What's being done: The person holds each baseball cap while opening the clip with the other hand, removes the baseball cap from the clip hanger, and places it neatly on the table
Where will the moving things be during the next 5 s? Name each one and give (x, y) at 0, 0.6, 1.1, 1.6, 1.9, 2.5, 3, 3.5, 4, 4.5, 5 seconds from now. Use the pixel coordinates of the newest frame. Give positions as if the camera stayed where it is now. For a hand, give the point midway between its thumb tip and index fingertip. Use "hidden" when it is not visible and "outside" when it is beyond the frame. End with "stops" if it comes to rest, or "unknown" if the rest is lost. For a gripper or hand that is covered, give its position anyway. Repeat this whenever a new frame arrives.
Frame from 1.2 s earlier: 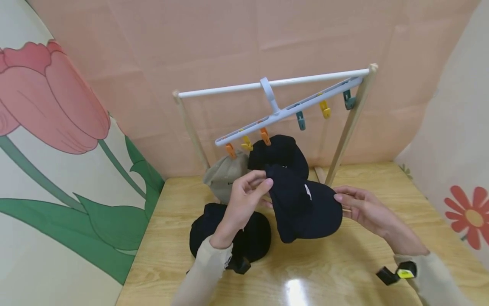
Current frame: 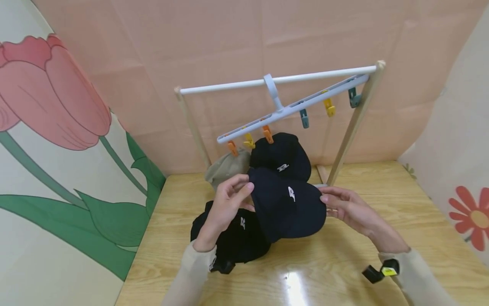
navy baseball cap with white logo: (286, 207) (277, 209) (270, 212) (264, 213) (262, 214) (257, 216) (253, 219) (251, 220) (253, 224) (254, 226) (253, 229)
left hand: (263, 185) (254, 188) (248, 193) (241, 197) (239, 199) (234, 200) (230, 203) (229, 206) (233, 211) (234, 215) (236, 221)
right hand: (330, 197) (321, 201) (314, 203) (308, 204) (305, 205) (299, 207) (294, 209) (291, 213) (291, 216) stops

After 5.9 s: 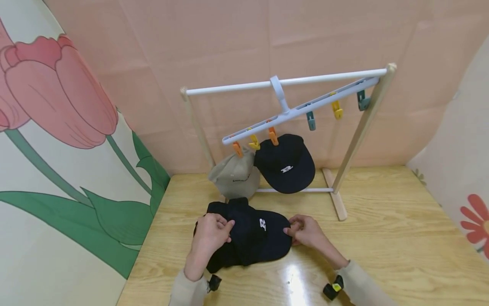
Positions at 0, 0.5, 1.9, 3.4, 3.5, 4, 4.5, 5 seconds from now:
left hand: (240, 226) (241, 225) (241, 204) (250, 181) (251, 180) (256, 175) (260, 169) (267, 161)
right hand: (295, 228) (296, 228) (299, 211) (298, 153) (297, 149) (285, 134) (278, 132) (279, 133)

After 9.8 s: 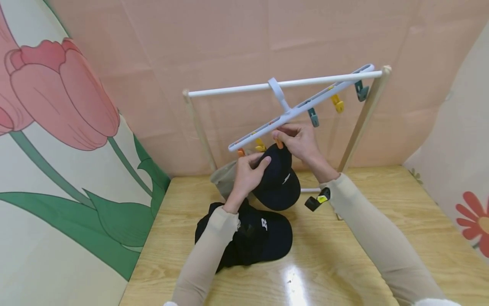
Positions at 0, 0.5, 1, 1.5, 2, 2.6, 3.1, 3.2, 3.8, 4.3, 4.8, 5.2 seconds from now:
navy baseball cap with white logo: (278, 178) (278, 181) (279, 185) (279, 186) (277, 185) (279, 186) (280, 187) (280, 187) (281, 188) (281, 188) (285, 189) (285, 190)
left hand: (280, 156) (282, 159) (282, 161) (283, 160) (282, 160) (283, 161) (282, 160) (282, 161) (281, 163) stops
right hand: (281, 128) (281, 128) (280, 129) (282, 131) (284, 133) (288, 139) (298, 147) (300, 149) (313, 162) (318, 176) (318, 189) (315, 192)

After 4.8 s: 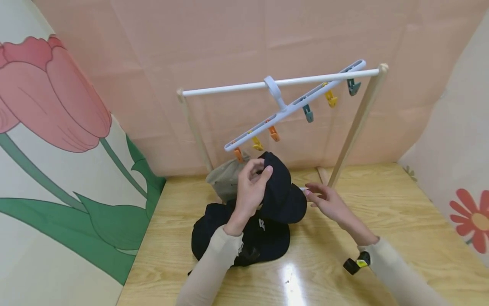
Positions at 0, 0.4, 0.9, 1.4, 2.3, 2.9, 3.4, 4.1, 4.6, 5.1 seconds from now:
navy baseball cap with white logo: (282, 189) (283, 190) (284, 193) (283, 198) (281, 204) (279, 211) (279, 217) (276, 221) (274, 224) (272, 226)
left hand: (280, 166) (278, 166) (275, 169) (272, 177) (267, 184) (265, 193) (264, 200) (260, 207) (259, 212) (258, 215)
right hand: (315, 188) (312, 192) (316, 191) (316, 193) (314, 197) (314, 202) (314, 207) (311, 211) (308, 213) (306, 215)

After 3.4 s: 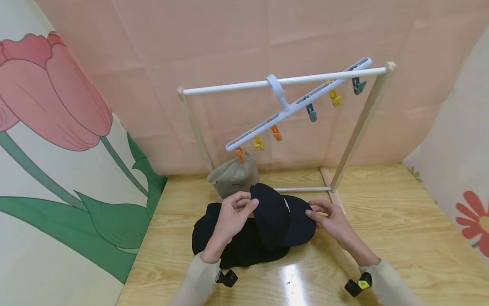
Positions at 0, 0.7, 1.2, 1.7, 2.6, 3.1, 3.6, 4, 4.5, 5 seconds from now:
navy baseball cap with white logo: (280, 218) (278, 222) (276, 225) (273, 227) (272, 230) stops
left hand: (265, 200) (262, 207) (261, 212) (259, 215) (259, 218) (259, 219) (259, 219) (259, 219) (256, 216) (253, 210)
right hand: (316, 207) (313, 211) (310, 214) (308, 216) (306, 222) (305, 224) (306, 225) (306, 224) (304, 217) (301, 210)

